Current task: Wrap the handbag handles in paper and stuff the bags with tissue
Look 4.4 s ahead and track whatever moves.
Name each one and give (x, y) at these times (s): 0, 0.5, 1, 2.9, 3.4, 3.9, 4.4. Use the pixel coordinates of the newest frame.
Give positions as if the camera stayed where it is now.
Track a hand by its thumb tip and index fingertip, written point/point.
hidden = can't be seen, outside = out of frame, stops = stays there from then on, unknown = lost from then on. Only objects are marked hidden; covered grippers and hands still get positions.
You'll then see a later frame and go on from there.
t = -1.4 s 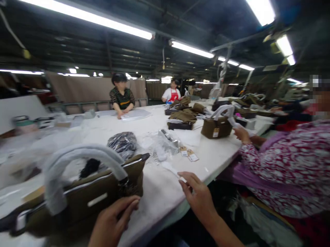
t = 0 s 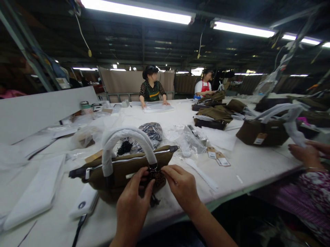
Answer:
leopard-print flower charm with tassel: (157, 180) (157, 180) (156, 180) (161, 185) (157, 189) stops
left hand: (152, 180)/(146, 169) (150, 180)/(145, 168) (146, 173)/(147, 167) unknown
right hand: (165, 172)/(160, 170) (165, 173)/(160, 171) (161, 171)/(155, 169) (163, 180)/(164, 176) (163, 181)/(162, 180) stops

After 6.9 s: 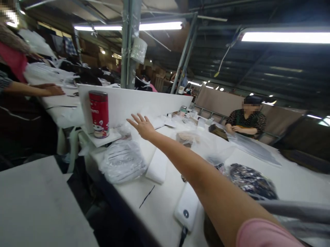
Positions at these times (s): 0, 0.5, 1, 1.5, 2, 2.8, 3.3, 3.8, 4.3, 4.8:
white tissue paper sheet: (137, 134) (155, 126) hidden hidden hidden outside outside outside outside outside
right hand: (141, 129)/(130, 121) (162, 113)/(159, 109) unknown

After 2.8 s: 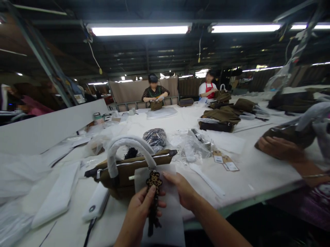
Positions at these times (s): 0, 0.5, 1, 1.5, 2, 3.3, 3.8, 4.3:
white tissue paper sheet: (162, 202) (161, 200) (160, 202) (158, 202) (155, 199) (151, 185) (150, 203) (151, 203)
left hand: (157, 186)/(160, 189) (143, 187)/(147, 195) (152, 183)/(152, 181) (153, 186)/(153, 184) (152, 191)/(153, 183) (153, 196)/(148, 179) (147, 188)/(149, 180) (145, 187)/(149, 181)
right hand: (162, 173)/(157, 179) (155, 177)/(153, 173) (155, 177)/(153, 172) (172, 175)/(163, 176) (159, 183)/(157, 180) (154, 180)/(156, 191) (153, 180)/(153, 184) (153, 186)/(154, 191)

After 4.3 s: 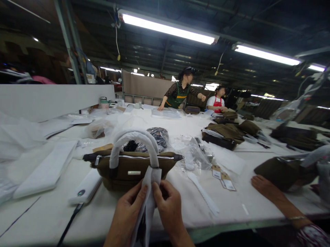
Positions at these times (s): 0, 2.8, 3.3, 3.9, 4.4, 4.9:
white tissue paper sheet: (148, 202) hidden (147, 191) (145, 199) (147, 199) (149, 202)
piece of clear tape: hidden (212, 161) (212, 166) (154, 179) (161, 183) (167, 183)
right hand: (154, 185)/(152, 190) (212, 160)/(211, 162) (212, 165)/(212, 170) (154, 178)/(156, 184) (163, 177)/(164, 193) (168, 183)/(165, 182)

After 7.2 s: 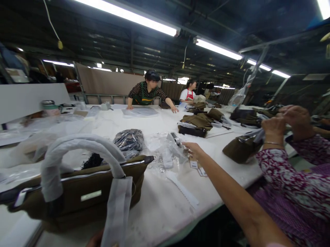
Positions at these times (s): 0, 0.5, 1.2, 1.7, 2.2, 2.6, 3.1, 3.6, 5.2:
olive handbag with paper-wrapped handles: (82, 196) (82, 196) (82, 196) (82, 196) (82, 196) (82, 196) (82, 196) (82, 196) (75, 214)
white tissue paper sheet: hidden hidden (111, 236) (107, 246) (110, 246) outside (127, 213) hidden outside
piece of clear tape: hidden (189, 155) outside outside hidden hidden hidden hidden hidden
right hand: (183, 142)/(183, 143) (189, 152)/(188, 156) outside outside/(127, 230) outside/(134, 220) outside/(121, 210) (127, 220)/(125, 208) (197, 185)/(193, 182) (98, 157)/(96, 162)

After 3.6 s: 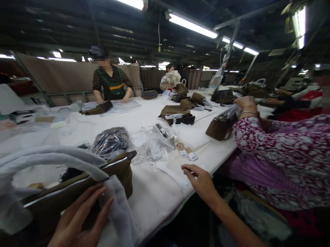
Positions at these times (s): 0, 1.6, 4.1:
olive handbag with paper-wrapped handles: (77, 202) (43, 244) (106, 171)
right hand: (182, 171)/(178, 169) (42, 181)/(46, 186) outside

